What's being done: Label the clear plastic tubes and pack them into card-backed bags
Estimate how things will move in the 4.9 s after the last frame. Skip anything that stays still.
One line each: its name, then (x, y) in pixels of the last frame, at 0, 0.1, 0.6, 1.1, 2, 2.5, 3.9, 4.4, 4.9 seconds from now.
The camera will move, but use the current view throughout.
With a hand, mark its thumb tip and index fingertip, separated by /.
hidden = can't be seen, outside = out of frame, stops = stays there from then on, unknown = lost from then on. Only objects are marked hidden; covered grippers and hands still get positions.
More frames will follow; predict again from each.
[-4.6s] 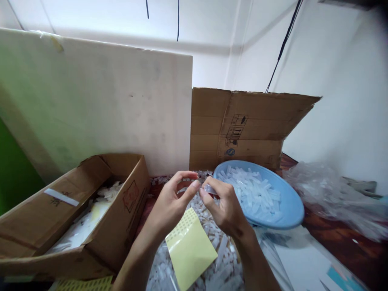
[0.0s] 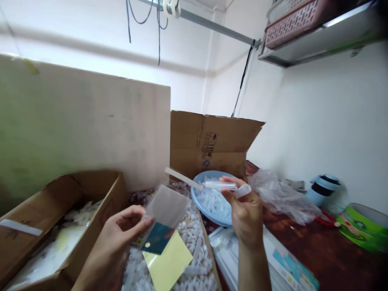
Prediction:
clear plastic tubes: (227, 188) (217, 188) (195, 196) (202, 194) (179, 205) (160, 220) hidden hidden hidden
card-backed clear bag: (164, 217) (167, 222) (168, 227) (171, 218) (165, 224) (158, 226) (168, 248) (174, 255) (178, 246)
white adhesive liner strip: (184, 179) (188, 186) (198, 180) (195, 184) (186, 189) (188, 186) (169, 201) (164, 208) (83, 226)
left hand: (158, 215)/(150, 218) (161, 218)/(152, 221) (157, 209)/(163, 212) (157, 203)/(158, 214) (160, 218)/(166, 211) (154, 223)/(160, 209) (162, 212)/(168, 202) (156, 214)/(161, 214) (74, 219)/(70, 223)
right hand: (223, 187)/(224, 179) (213, 187)/(216, 177) (184, 198)/(184, 198) (205, 184)/(202, 185) (186, 193)/(188, 190) (189, 200)/(165, 210) (165, 209)/(159, 214) (161, 216)/(160, 225) (170, 208)/(168, 214)

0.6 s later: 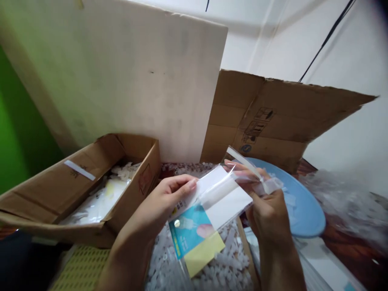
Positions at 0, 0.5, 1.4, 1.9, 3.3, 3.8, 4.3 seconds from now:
clear plastic tubes: (258, 182) (260, 182) (227, 188) (206, 200) hidden hidden hidden
card-backed clear bag: (207, 209) (210, 199) (202, 204) (197, 205) (208, 234) (213, 243) (219, 235)
white adhesive liner strip: (244, 162) (239, 167) (226, 170) (231, 167) (205, 179) (198, 185) (120, 183)
left hand: (202, 186)/(205, 190) (198, 178)/(196, 191) (204, 198)/(205, 190) (198, 202)/(201, 187) (205, 190)/(214, 180) (198, 192)/(204, 193) (111, 173)/(109, 176)
right hand: (239, 180)/(237, 180) (267, 169)/(260, 169) (240, 174)/(240, 171) (261, 186)/(214, 190) (208, 188)/(200, 191) (200, 194)/(197, 204) (217, 188)/(210, 195)

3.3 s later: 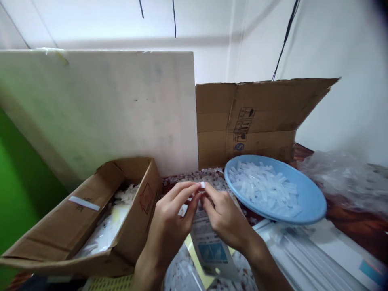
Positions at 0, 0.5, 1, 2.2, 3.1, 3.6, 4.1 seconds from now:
card-backed clear bag: (210, 239) (216, 247) (218, 237) outside outside hidden hidden
white adhesive liner strip: (202, 186) (198, 193) (126, 207) (135, 192) hidden hidden (158, 220)
left hand: (198, 198)/(205, 188) (192, 201)/(198, 201) (113, 200)/(112, 203) outside outside outside unknown
right hand: (201, 196)/(195, 200) (197, 203)/(196, 212) (208, 195)/(205, 202) outside/(252, 265) outside unknown

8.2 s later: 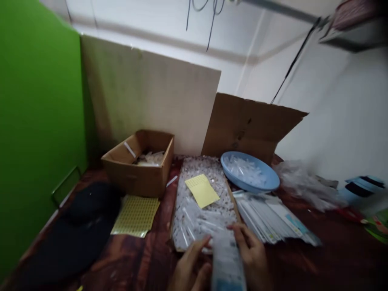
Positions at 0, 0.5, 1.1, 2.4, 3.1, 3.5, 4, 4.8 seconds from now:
card-backed clear bag: (227, 260) (188, 163) (203, 157) (201, 143) (204, 138) (206, 139) (209, 140) (212, 149)
left hand: (212, 269)/(214, 240) (185, 148)/(193, 151) (202, 147)/(200, 146) (196, 143)/(196, 147) (197, 147)/(195, 149) (201, 147)/(198, 150) (200, 150)/(196, 155) (199, 145)/(196, 154)
right hand: (232, 228)/(227, 229) (204, 149)/(204, 147) (216, 147)/(214, 151) (211, 150)/(210, 150) (215, 150)/(214, 153) (218, 151)/(218, 155) (223, 146)/(220, 150) (223, 150)/(224, 157)

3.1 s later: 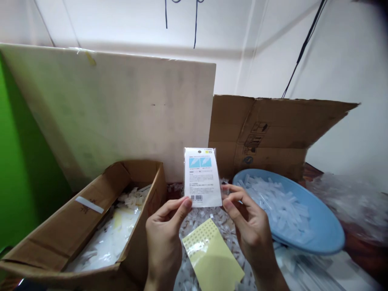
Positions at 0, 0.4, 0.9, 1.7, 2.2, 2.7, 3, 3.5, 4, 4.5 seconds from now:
card-backed clear bag: (202, 177) (205, 180) (211, 180) (219, 207) (225, 206) (210, 207) (216, 197) (213, 205) (217, 211) (197, 199)
left hand: (190, 202)/(187, 200) (196, 203)/(192, 208) (196, 205)/(191, 213) (193, 202)/(189, 219) (213, 217)/(209, 208) (191, 196)/(196, 202) (187, 210)/(183, 190) (199, 225)/(227, 227) (190, 223)/(183, 225) (188, 215)/(183, 221)
right hand: (226, 203)/(225, 208) (231, 204)/(233, 210) (240, 192)/(234, 201) (242, 214)/(247, 229) (242, 216)/(247, 232) (227, 215)/(231, 230) (231, 205)/(232, 220) (227, 209)/(230, 224) (231, 219)/(235, 234) (222, 229)/(212, 209)

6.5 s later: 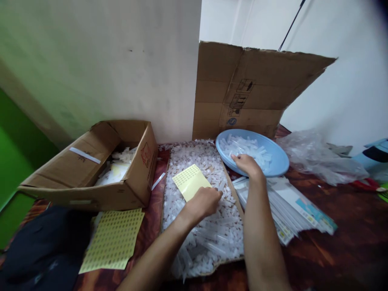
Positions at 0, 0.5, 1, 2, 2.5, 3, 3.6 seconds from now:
partly used yellow sticker sheet: (192, 183) (192, 183) (193, 180) (190, 163) stops
clear plastic tubes: hidden (189, 157) (201, 159) (205, 153) (205, 152) (204, 154) (201, 154)
left hand: (217, 200)/(219, 200) (188, 153)/(187, 157) (190, 167)/(188, 169) (187, 151)/(189, 152) (186, 151)/(188, 153) (186, 150)/(188, 152) (184, 150)/(184, 152)
right hand: (232, 155)/(233, 161) (189, 165)/(183, 160) (192, 164)/(197, 168) (189, 152)/(188, 158) stops

